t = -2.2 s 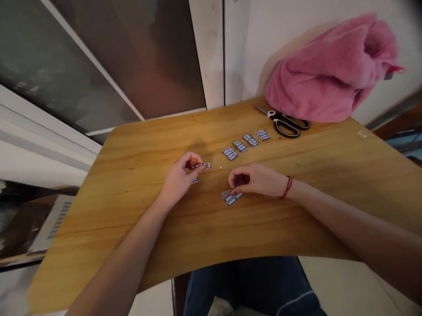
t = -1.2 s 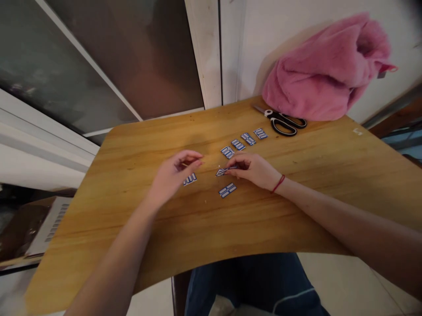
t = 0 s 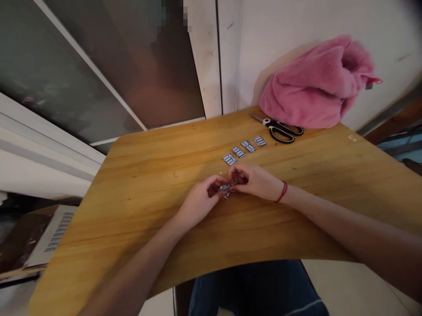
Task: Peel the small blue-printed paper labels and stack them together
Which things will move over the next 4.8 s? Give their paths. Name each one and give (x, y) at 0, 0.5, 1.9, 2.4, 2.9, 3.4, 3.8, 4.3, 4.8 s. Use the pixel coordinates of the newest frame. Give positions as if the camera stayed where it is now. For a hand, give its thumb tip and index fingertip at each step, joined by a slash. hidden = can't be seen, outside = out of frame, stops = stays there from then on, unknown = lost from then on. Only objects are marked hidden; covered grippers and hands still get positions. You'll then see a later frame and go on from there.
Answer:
left hand: (228, 189)/(230, 186) (219, 188)/(221, 187) (223, 194)/(224, 187) (220, 190)/(222, 190) (219, 189)/(223, 187) (220, 192)/(222, 184) (220, 191)/(219, 189) (223, 191)/(221, 178) (222, 189)/(221, 192)
right hand: (230, 189)/(232, 182) (229, 190)/(228, 185) (232, 186)/(233, 186) (233, 180)/(233, 185) (234, 172)/(236, 178) (231, 178)/(232, 179) (235, 179)/(236, 180) (235, 180)/(236, 181) (232, 187)/(231, 185)

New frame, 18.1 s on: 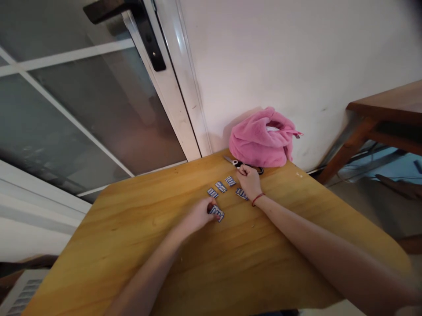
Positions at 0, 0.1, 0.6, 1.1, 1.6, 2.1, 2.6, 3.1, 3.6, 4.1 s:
stack of blue-printed labels: (242, 194) (242, 194) (242, 194) (242, 194) (242, 194) (242, 194) (227, 208) (209, 224) (206, 229) (206, 229)
small blue-printed label: (217, 213) (222, 211) (224, 210) (225, 213) (221, 217) hidden hidden hidden hidden hidden
small blue-printed label: (230, 181) (230, 181) (230, 181) (233, 186) (237, 191) (220, 213) hidden hidden hidden hidden
left hand: (217, 218)/(215, 211) (222, 216)/(219, 208) (224, 196)/(222, 181) (241, 210)/(248, 190) (237, 214)/(244, 193) (216, 232)/(223, 207) (248, 221)/(251, 194) (209, 249)/(218, 220) (190, 212)/(201, 195) (185, 219)/(200, 202)
right hand: (237, 171)/(247, 176) (238, 171)/(248, 176) (237, 172)/(245, 176) (246, 166)/(254, 172) (243, 167)/(252, 174) (242, 167)/(251, 174) (242, 167)/(251, 173) (240, 169)/(250, 175) (237, 175)/(245, 178) (237, 174)/(245, 178)

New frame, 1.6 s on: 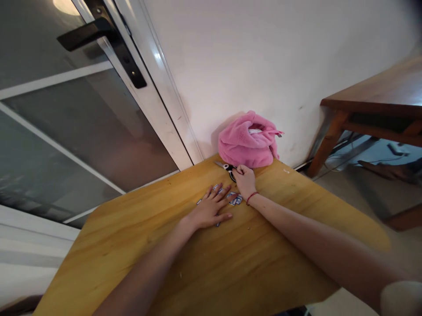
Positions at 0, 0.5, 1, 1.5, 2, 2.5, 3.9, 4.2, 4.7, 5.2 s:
stack of blue-printed labels: (237, 200) (237, 200) (223, 215) (206, 233) (203, 238) stops
small blue-printed label: (231, 195) (217, 219) hidden hidden hidden hidden hidden hidden hidden hidden
left hand: (233, 218)/(238, 195) (215, 240)/(219, 213) (244, 224)/(244, 196) (208, 259)/(215, 227) (186, 223)/(195, 204) (182, 231)/(196, 211) (187, 231)/(187, 230) (198, 240)/(198, 233) (201, 233)/(198, 233) (199, 228)/(196, 230)
right hand: (234, 170)/(243, 176) (232, 170)/(242, 176) (233, 171)/(242, 175) (231, 173)/(241, 177) (229, 179)/(236, 181) stops

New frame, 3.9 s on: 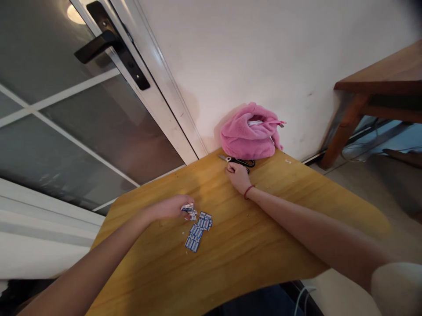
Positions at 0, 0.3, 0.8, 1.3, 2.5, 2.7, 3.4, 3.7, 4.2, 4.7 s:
stack of blue-printed labels: (204, 222) (204, 222) (204, 222) (204, 222) (203, 226) (202, 227) (201, 227) (196, 219) (190, 224) (193, 228)
left hand: (191, 216)/(192, 216) (201, 224)/(202, 219) (203, 218)/(202, 218) (202, 214)/(199, 216) (202, 229)/(203, 223) (203, 219)/(200, 208) (204, 230)/(205, 220) (202, 220)/(199, 216) (193, 226)/(193, 223) (191, 237)/(197, 225)

